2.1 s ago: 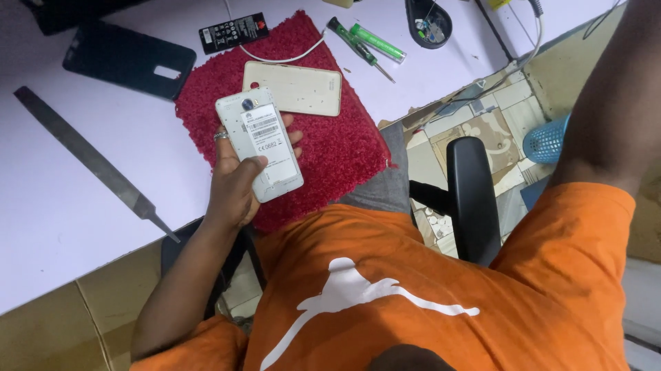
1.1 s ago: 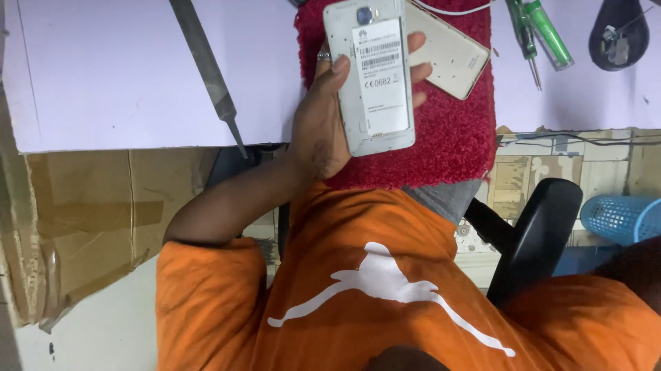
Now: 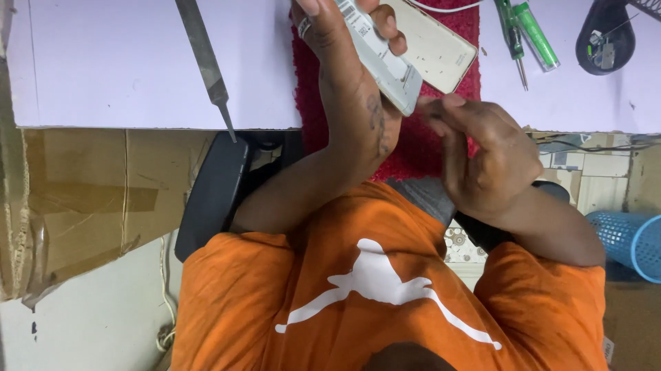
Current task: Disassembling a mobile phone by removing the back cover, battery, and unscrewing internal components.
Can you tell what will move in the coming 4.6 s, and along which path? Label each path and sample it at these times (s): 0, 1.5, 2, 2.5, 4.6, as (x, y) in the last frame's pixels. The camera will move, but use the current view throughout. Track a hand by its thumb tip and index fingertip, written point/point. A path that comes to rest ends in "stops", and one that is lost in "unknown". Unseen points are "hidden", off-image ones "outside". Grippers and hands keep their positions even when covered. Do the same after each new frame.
white smartphone body: (374, 49) (329, 91) (331, 93) (342, 95) (323, 73)
small white speaker cover: (410, 87) (402, 86) (394, 70) (405, 72) hidden
left hand: (300, 2)/(368, 16) (327, 94)/(287, 63) (367, 98)/(323, 62) (375, 97)/(313, 53) (333, 74)/(296, 23)
right hand: (454, 111)/(443, 98) (417, 125)/(417, 122) (411, 101)/(409, 88) (425, 85)/(419, 75) unknown

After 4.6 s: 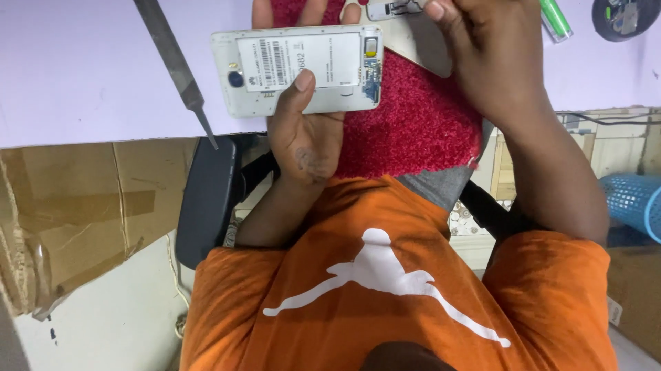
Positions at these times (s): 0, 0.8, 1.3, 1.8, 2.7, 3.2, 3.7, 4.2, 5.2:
small metal blade: hidden (393, 93) (403, 95) (412, 97) stops
green and black screwdriver: (513, 22) (513, 22) (513, 22) (459, 64) (376, 128) (365, 135) (367, 125) (368, 135) (381, 134)
left hand: (305, 75)/(263, 11) (273, 76)/(255, 17) (239, 62)/(297, 20) (222, 64)/(310, 35) (230, 47)/(310, 46) (297, 147)/(268, 24) (228, 51)/(310, 45) (234, 45)/(311, 38) (237, 67)/(319, 54)

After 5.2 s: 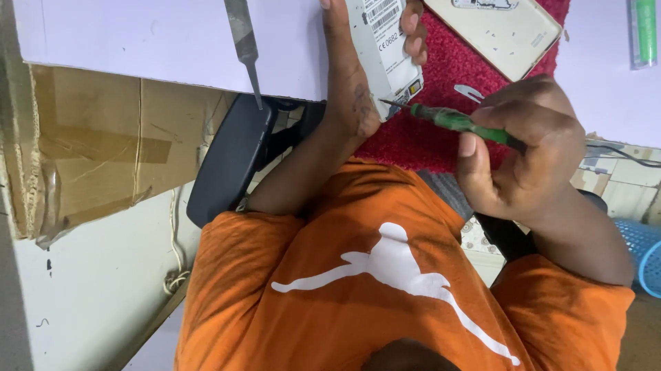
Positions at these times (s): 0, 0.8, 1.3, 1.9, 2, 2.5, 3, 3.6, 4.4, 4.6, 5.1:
white smartphone body: (383, 41) (381, 36) (376, 27) (383, 36) (383, 39) (382, 40) (376, 40) (380, 38) (497, 58) (469, 76) (425, 68)
small metal blade: (469, 93) (469, 93) (469, 93) (469, 93) (469, 93) (469, 93) (469, 93) (497, 71) (560, 24) (528, 32) (520, 11)
green and black screwdriver: (456, 122) hidden hidden hidden hidden hidden hidden (626, 30) stops
left hand: (318, 20)/(407, 23) outside/(405, 24) outside/(402, 18) (315, 9)/(410, 21) (367, 127)/outside (309, 15)/(404, 15) (293, 10)/(426, 11) (287, 26)/outside (463, 37)/outside (477, 100)/(478, 25) (440, 73)/(444, 41)
right hand: (472, 126)/(479, 119) (389, 92)/(390, 94) (385, 95)/(392, 100) (432, 76)/(432, 82) (496, 43)/(500, 41) (523, 42)/(554, 20) unknown

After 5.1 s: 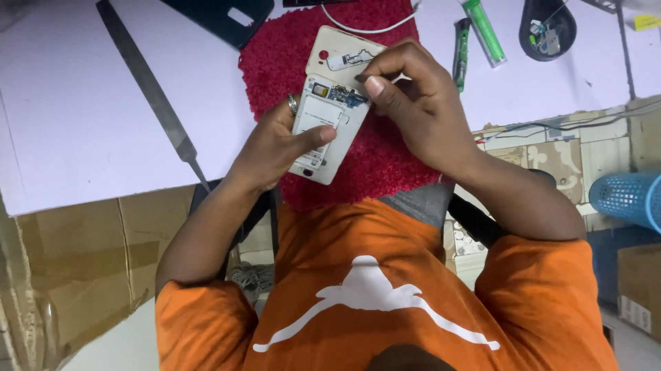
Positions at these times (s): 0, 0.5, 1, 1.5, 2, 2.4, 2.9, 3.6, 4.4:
white smartphone body: (326, 128) (316, 130) (311, 128) (313, 128) (315, 131) (315, 127) (313, 121) (304, 108) (306, 108)
small metal blade: (360, 78) (353, 98) (347, 103) (347, 105) (349, 106) (349, 106) (342, 111) (339, 93) (338, 125)
left hand: (333, 130)/(337, 103) (310, 127)/(309, 91) (307, 124)/(310, 98) (310, 125)/(312, 96) (313, 131)/(309, 95) (312, 128)/(308, 94) (312, 120)/(305, 89) (306, 115)/(284, 74) (306, 114)/(285, 75)
right hand: (372, 80)/(368, 81) (370, 101)/(363, 106) (361, 113)/(357, 116) (356, 117)/(356, 119) (360, 114)/(356, 111) (360, 111)/(357, 120) (350, 115)/(348, 128) (348, 98)/(352, 101) (342, 130)/(347, 138)

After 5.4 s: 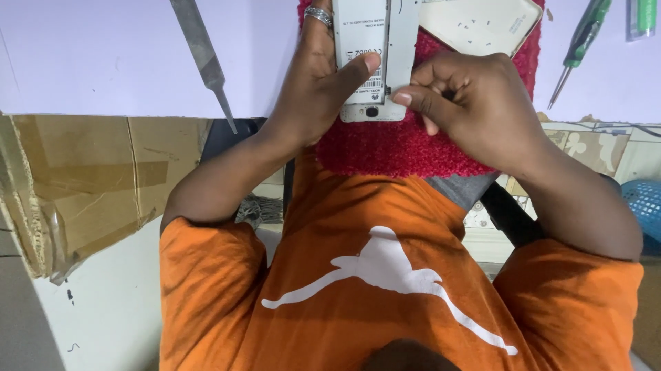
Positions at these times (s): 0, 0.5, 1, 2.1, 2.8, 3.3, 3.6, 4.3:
white smartphone body: (376, 46) (375, 47) (376, 52) (388, 77) (391, 103) (390, 114) (391, 114) (403, 118)
left hand: (378, 56)/outside (377, 56)/outside (375, 58)/(345, 14) (375, 72)/(352, 51) (393, 99)/(356, 94) (363, 97)/(343, 96) (363, 95)/(347, 98) (367, 97)/(357, 100)
right hand: (395, 95)/(408, 105) (395, 94)/(410, 113) (411, 76)/(427, 93) (455, 109)/(445, 107) (484, 120)/(480, 97) (449, 138)/(453, 132) (447, 145)/(442, 135) (456, 145)/(456, 151)

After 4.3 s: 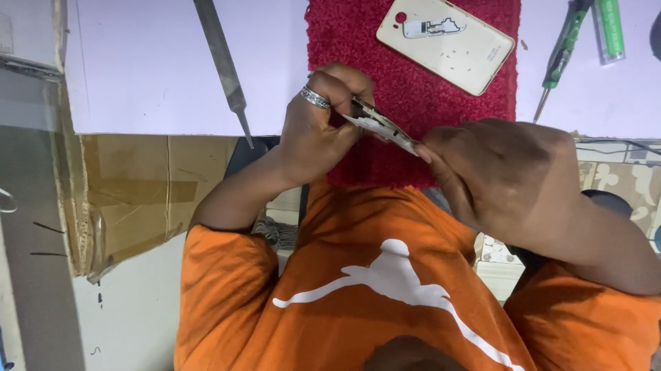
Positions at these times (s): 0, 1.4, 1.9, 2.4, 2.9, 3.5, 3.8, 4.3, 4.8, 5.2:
white smartphone body: (384, 126) (394, 65) (393, 92) (364, 79) (363, 81) (356, 84) (357, 82) (357, 80) (343, 70) (354, 68)
small metal blade: hidden hidden hidden (420, 89) (395, 111) (389, 121) (390, 118) (389, 126) (408, 112) hidden
left hand: (358, 112)/(344, 111) (389, 86)/(368, 80) (375, 92)/(380, 87) (321, 39)/(342, 64) (316, 44)/(344, 68) (307, 58)/(340, 71) (311, 55)/(340, 68) (312, 59)/(341, 70) (301, 46)/(326, 42) (314, 45)/(338, 25)
right hand: (429, 146)/(430, 153) (448, 61)/(443, 62) (458, 42)/(449, 55) (432, 104)/(444, 60) (409, 122)/(411, 114) (397, 117)/(399, 130) (399, 113)/(397, 129) (395, 113)/(393, 131) (420, 114)/(434, 109) (460, 120)/(476, 104)

